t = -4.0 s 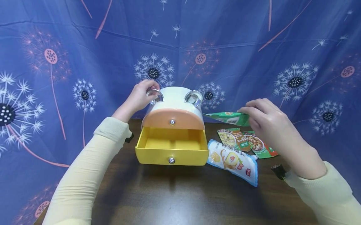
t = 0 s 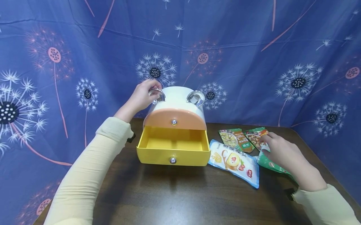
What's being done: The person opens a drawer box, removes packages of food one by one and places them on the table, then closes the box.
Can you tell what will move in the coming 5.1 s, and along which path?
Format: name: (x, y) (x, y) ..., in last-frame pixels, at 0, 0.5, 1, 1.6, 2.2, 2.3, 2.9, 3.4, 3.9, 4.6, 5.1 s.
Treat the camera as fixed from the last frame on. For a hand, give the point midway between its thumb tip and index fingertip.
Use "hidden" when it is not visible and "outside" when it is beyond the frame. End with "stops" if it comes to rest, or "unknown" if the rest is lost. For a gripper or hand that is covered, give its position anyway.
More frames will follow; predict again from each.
yellow drawer: (173, 153) (173, 153) (173, 153) (173, 152) (172, 153) (173, 153) (173, 149) (173, 144) (173, 141) (174, 137) (174, 136)
right hand: (266, 150) (228, 138) (196, 147) (173, 164) (172, 166) (172, 165) (172, 160) (171, 155) (173, 150) (173, 145) (174, 142)

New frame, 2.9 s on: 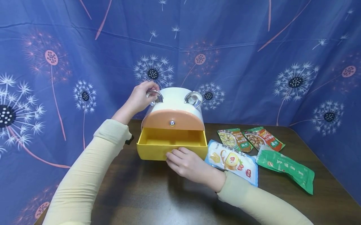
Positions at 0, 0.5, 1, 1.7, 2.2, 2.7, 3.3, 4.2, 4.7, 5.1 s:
yellow drawer: (171, 150) (171, 145) (172, 142) (172, 138) stops
right hand: (171, 161) (170, 156) (171, 151) (171, 145) (172, 142) (172, 141) (172, 140) (170, 148) (170, 153) (172, 153)

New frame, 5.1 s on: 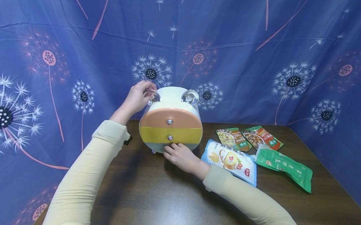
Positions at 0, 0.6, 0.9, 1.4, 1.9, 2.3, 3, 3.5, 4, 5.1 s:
gray-green drawer: (162, 148) (164, 148) (164, 148) (163, 148) (163, 149) (164, 149) (164, 150) (164, 151) (164, 151) (167, 154)
right hand: (171, 154) (172, 154) (172, 154) (172, 154) (172, 154) (172, 154) (170, 155) (171, 155) (171, 155) (170, 162)

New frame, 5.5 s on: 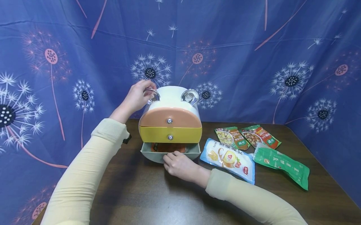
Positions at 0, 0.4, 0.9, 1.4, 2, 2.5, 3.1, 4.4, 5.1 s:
gray-green drawer: (167, 156) (168, 158) (167, 159) (167, 163) stops
clear packet of orange sauce: (169, 148) (169, 148) (169, 148) (169, 148) (169, 148) (169, 148) (163, 152) (164, 151) (161, 151)
right hand: (169, 164) (168, 166) (168, 169) (168, 174) (169, 174) (178, 160) (180, 162) (180, 158) (181, 154)

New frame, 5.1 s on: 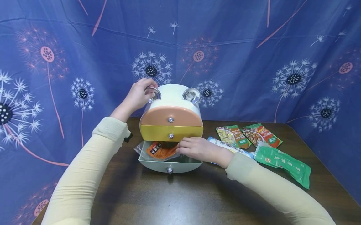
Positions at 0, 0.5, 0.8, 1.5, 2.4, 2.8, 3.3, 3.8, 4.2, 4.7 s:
clear packet of orange sauce: (162, 151) (160, 155) (159, 158) (182, 152) (229, 142) (230, 148) (225, 162) (228, 165) (228, 174) (228, 178)
right hand: (182, 153) (182, 155) (183, 155) (210, 151) (265, 143) (262, 152) (252, 170) (250, 178) (242, 196) (240, 208)

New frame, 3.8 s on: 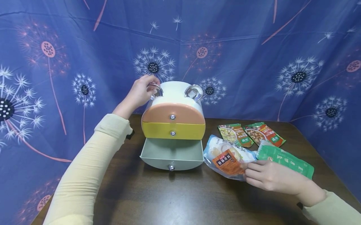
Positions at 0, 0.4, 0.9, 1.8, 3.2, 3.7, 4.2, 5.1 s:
clear packet of orange sauce: (230, 164) (230, 173) (230, 176) (229, 175) (229, 165) stops
right hand: (252, 178) (244, 195) (242, 207) (246, 215) (176, 176) (172, 175) (173, 174) (174, 164)

